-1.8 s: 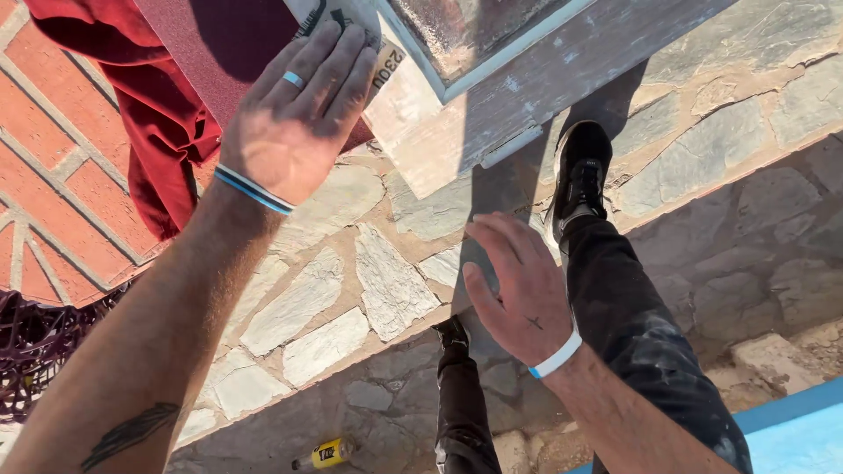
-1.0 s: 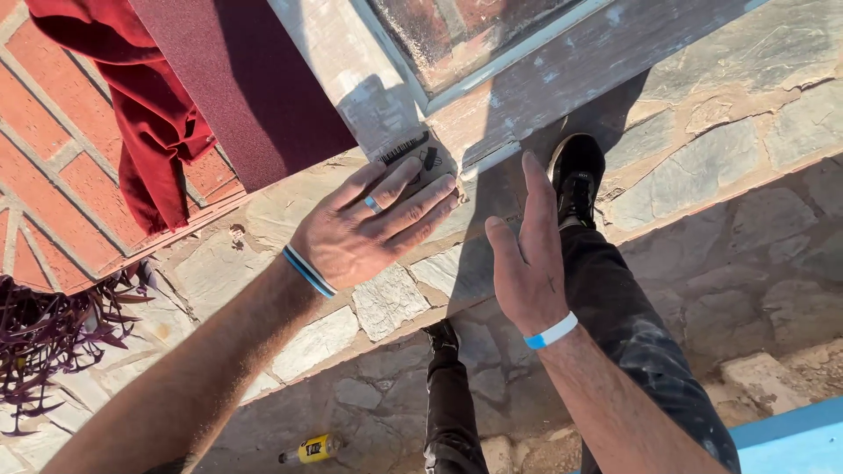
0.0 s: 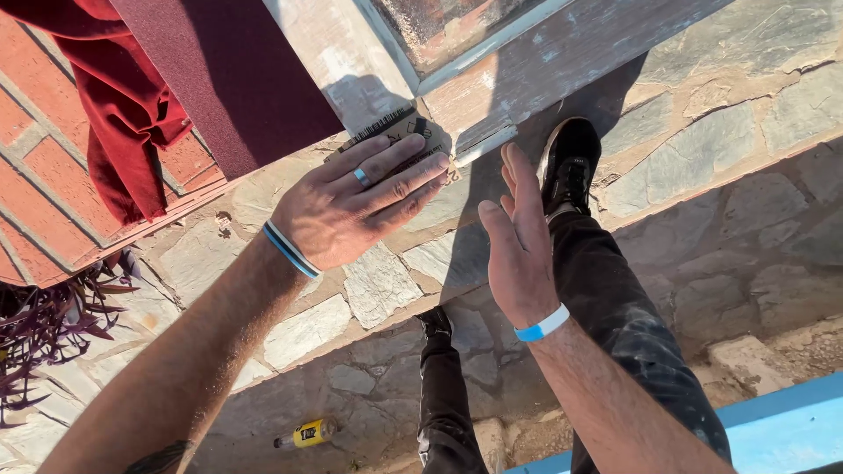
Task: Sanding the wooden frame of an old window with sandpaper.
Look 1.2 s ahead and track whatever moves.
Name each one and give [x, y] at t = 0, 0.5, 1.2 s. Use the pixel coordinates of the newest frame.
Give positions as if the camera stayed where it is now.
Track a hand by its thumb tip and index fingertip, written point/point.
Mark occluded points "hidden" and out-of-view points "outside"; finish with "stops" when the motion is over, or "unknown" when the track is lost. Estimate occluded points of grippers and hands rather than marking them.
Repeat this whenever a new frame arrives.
small printed piece of sandpaper: [402, 149] [395, 117] [325, 90]
left hand: [397, 186]/[427, 160] [399, 174]/[426, 150] [349, 161]/[377, 133]

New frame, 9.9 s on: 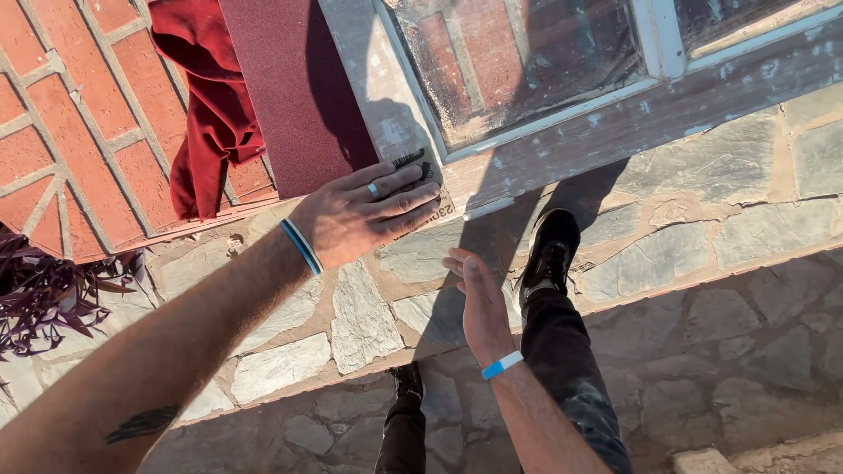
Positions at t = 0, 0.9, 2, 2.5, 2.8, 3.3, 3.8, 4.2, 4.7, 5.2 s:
small printed piece of sandpaper: [414, 191] [389, 101] [405, 191] [363, 82] [374, 115] [348, 100] [380, 166] [399, 153] [365, 16] [395, 106]
left hand: [391, 193]/[426, 177] [371, 127]/[393, 100] [391, 231]/[423, 201] [359, 146]/[392, 125] [360, 168]/[405, 152] [346, 145]/[377, 118] [359, 169]/[388, 143] [374, 191]/[408, 183] [344, 70]/[375, 45] [363, 116]/[403, 93]
right hand: [471, 262]/[451, 251] [499, 259]/[467, 246] [494, 247]/[458, 240] [518, 282]/[488, 268] [506, 405]/[478, 376] [475, 463]/[494, 428] outside/[406, 456] outside/[340, 457] [298, 458]/[338, 442] [311, 454]/[348, 439]

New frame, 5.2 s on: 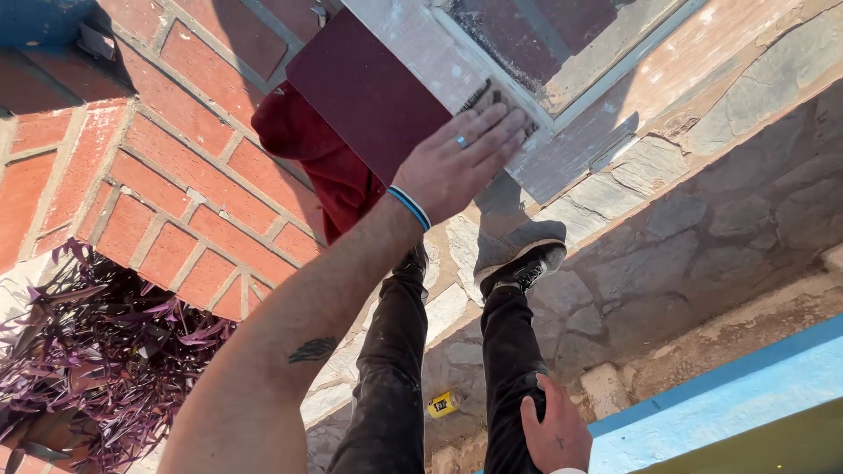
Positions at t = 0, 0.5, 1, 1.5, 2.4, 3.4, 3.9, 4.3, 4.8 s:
small printed piece of sandpaper: [495, 116] [520, 155] [448, 104] [365, 44] [540, 177] [546, 99] [648, 151] [659, 119] [683, 110]
left hand: [466, 136]/[501, 102] [484, 163]/[515, 136] [425, 85]/[451, 48] [440, 91]/[457, 45] [506, 186]/[538, 158] [519, 159]/[562, 135] [601, 181]/[634, 207] [593, 138]/[636, 159] [648, 114]/[680, 131]
right hand: [525, 397]/[543, 375] [525, 399]/[541, 378] [522, 400]/[538, 378] [526, 394]/[542, 372] [526, 392]/[541, 371] [559, 396]/[566, 373] [556, 374]/[566, 364] unknown

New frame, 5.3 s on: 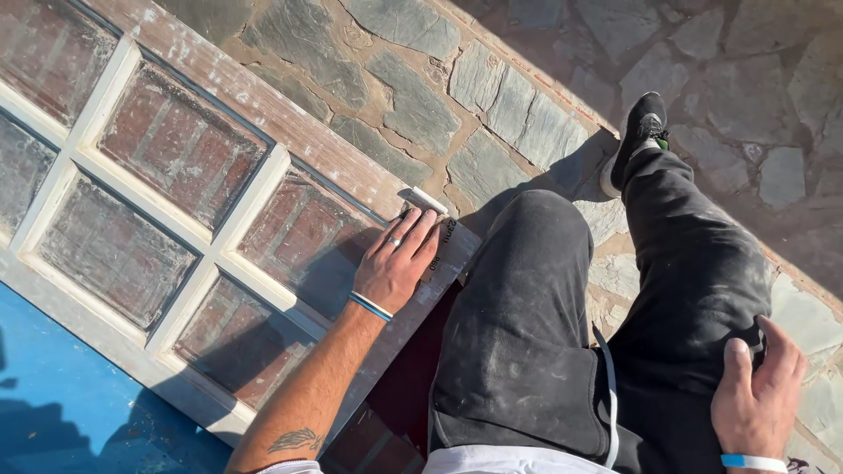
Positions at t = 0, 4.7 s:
left hand: [425, 251]/[439, 223] [408, 238]/[414, 217]
right hand: [734, 336]/[764, 327] [736, 410]/[742, 392]

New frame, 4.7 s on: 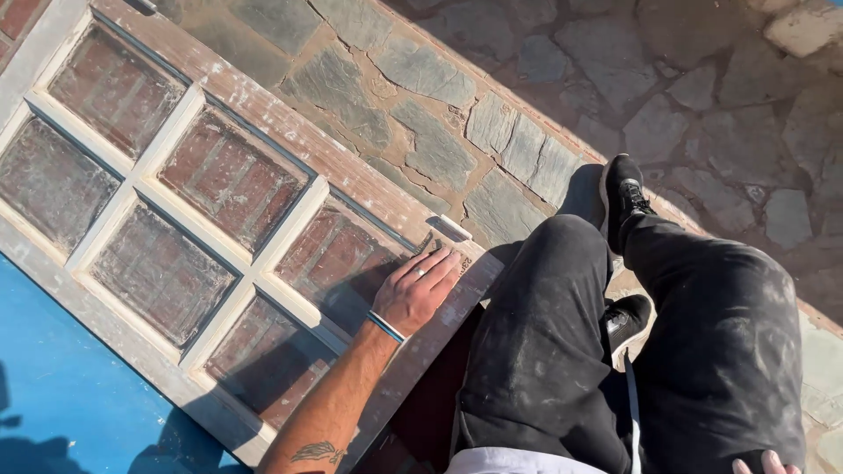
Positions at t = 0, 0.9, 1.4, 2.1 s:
small printed piece of sandpaper: [440, 259] [399, 227] [411, 230] [474, 269]
left hand: [437, 269]/[443, 250] [427, 253]/[430, 239] [430, 255]/[438, 239] [471, 282]/[485, 266]

